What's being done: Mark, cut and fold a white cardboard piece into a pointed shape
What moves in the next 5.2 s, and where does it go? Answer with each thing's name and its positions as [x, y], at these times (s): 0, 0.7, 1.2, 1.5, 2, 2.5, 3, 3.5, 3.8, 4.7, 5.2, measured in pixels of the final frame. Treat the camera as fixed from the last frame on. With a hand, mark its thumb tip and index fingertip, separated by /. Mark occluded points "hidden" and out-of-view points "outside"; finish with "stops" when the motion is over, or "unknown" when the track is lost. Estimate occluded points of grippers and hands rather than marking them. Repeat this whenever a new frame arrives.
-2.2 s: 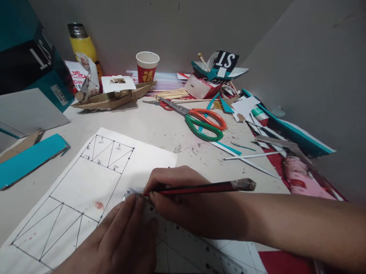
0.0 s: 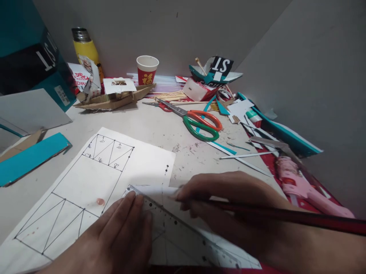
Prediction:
white cardboard piece with pencil markings: [180, 240] [180, 240] [187, 245] [200, 266] [167, 269] [116, 200] [117, 205] [109, 197] [105, 192] [110, 199] [111, 223]
red pencil: [269, 215] [211, 266] hidden hidden hidden hidden [203, 183] [171, 175] stops
clear plastic ruler: [186, 231] [174, 251] [190, 246] [213, 167] [223, 183] [239, 209] [269, 257] stops
large scissors with green and orange handles: [188, 118] [188, 118] [188, 118] [188, 118] [188, 118] [188, 118] [188, 118] [188, 118] [186, 113] [274, 108] hidden
left hand: [146, 253]/[151, 223] outside/[152, 257] outside/[150, 272] outside unknown
right hand: [190, 205]/[177, 208] outside/[176, 262] outside [262, 203]/[227, 178] [174, 261]/[175, 212] [157, 223]/[154, 202] [180, 146]/[174, 134] [215, 119]/[211, 105] [206, 124]/[205, 117] [216, 143]/[223, 135] unknown

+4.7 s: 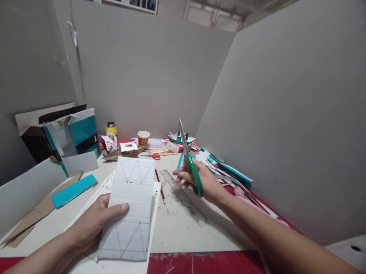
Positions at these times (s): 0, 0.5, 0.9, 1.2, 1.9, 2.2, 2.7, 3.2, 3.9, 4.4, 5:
white cardboard piece with pencil markings: [130, 204] [134, 208] [141, 177] [140, 175] [139, 163] [130, 153] [100, 175] [99, 164] [109, 167] [138, 139] [122, 190]
large scissors with green and orange handles: [188, 158] [172, 171] [187, 154] [197, 150] [194, 152] [189, 157] [160, 179] [152, 176] [155, 170] [176, 155] [148, 228]
left hand: [130, 205]/[136, 197] [130, 212]/[139, 201] [128, 199]/[134, 192] [122, 197]/[127, 192] [96, 165]/[106, 169] [125, 192]/[128, 186] [126, 195]/[129, 204] [123, 193]/[122, 203] [125, 201]/[123, 209] [137, 232]/[137, 238] [124, 190]/[137, 191]
right hand: [175, 172]/[181, 170] [150, 184]/[164, 181] [164, 162]/[174, 163] [175, 156]/[181, 157] [173, 162]/[183, 161] [165, 167]/[175, 166] [136, 194]/[149, 189] [132, 195]/[145, 189] [140, 186]/[150, 183] [160, 164]/[172, 164] [157, 206]/[151, 208]

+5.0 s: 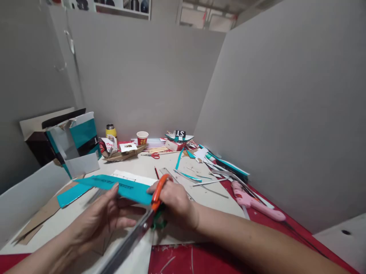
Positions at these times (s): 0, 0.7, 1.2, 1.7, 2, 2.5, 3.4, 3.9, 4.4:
white cardboard piece with pencil markings: [123, 187] [93, 187] [135, 227] [136, 210] [135, 210] [129, 218] [139, 186] [118, 169] [117, 161]
large scissors with green and orange handles: [148, 219] [177, 171] [158, 177] [169, 171] [166, 171] [174, 163] [185, 148] [165, 185] [163, 176]
left hand: [124, 186]/[137, 188] [121, 197]/[129, 186] [118, 208]/[136, 197] [121, 179]/[129, 175] [128, 191]/[134, 189] [131, 201]/[138, 196] [132, 214]/[140, 203] [126, 191]/[132, 177] [127, 200]/[134, 187]
right hand: [156, 200]/[150, 202] [160, 180]/[167, 183] [143, 198]/[155, 191] [151, 185]/[161, 182] [149, 187]/[159, 184] [156, 177]/[166, 175] [168, 159]/[175, 159] [145, 200]/[154, 195] [140, 195]/[152, 189]

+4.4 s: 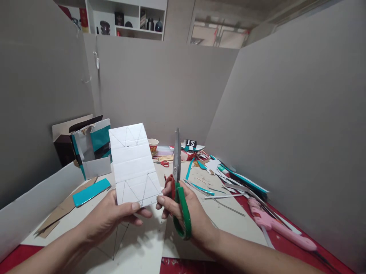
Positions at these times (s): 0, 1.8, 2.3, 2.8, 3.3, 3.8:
white cardboard piece with pencil markings: [134, 165] [131, 114] [137, 127] [142, 132] [144, 136] [146, 137]
large scissors with green and orange handles: [177, 183] [206, 191] [194, 194] [185, 196] [184, 195] [184, 193]
left hand: [143, 204]/[149, 192] [159, 148]/[157, 157] [159, 155]/[160, 167] [162, 158]/[162, 163] [163, 158]/[164, 167] [162, 159]/[163, 167]
right hand: [155, 200]/[166, 195] [210, 211]/[193, 206] unknown

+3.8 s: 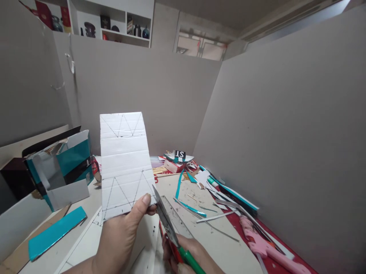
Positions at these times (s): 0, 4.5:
left hand: [145, 193]/[147, 202] [146, 197]/[154, 208]

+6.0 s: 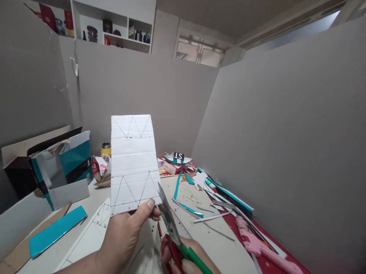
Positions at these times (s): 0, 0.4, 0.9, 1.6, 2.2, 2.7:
white cardboard piece with pencil markings: [134, 162] [135, 162] [135, 162] [135, 162] [132, 164] [137, 169]
left hand: [150, 199]/[156, 213] [151, 199]/[156, 214] [151, 199]/[156, 213] [149, 202]/[155, 214] [145, 194]/[150, 206] [150, 201]/[154, 221]
right hand: [180, 262]/[173, 267] [178, 260]/[177, 271] [177, 260]/[175, 272] [177, 257]/[176, 269] [172, 264]/[176, 269] [174, 263]/[172, 270]

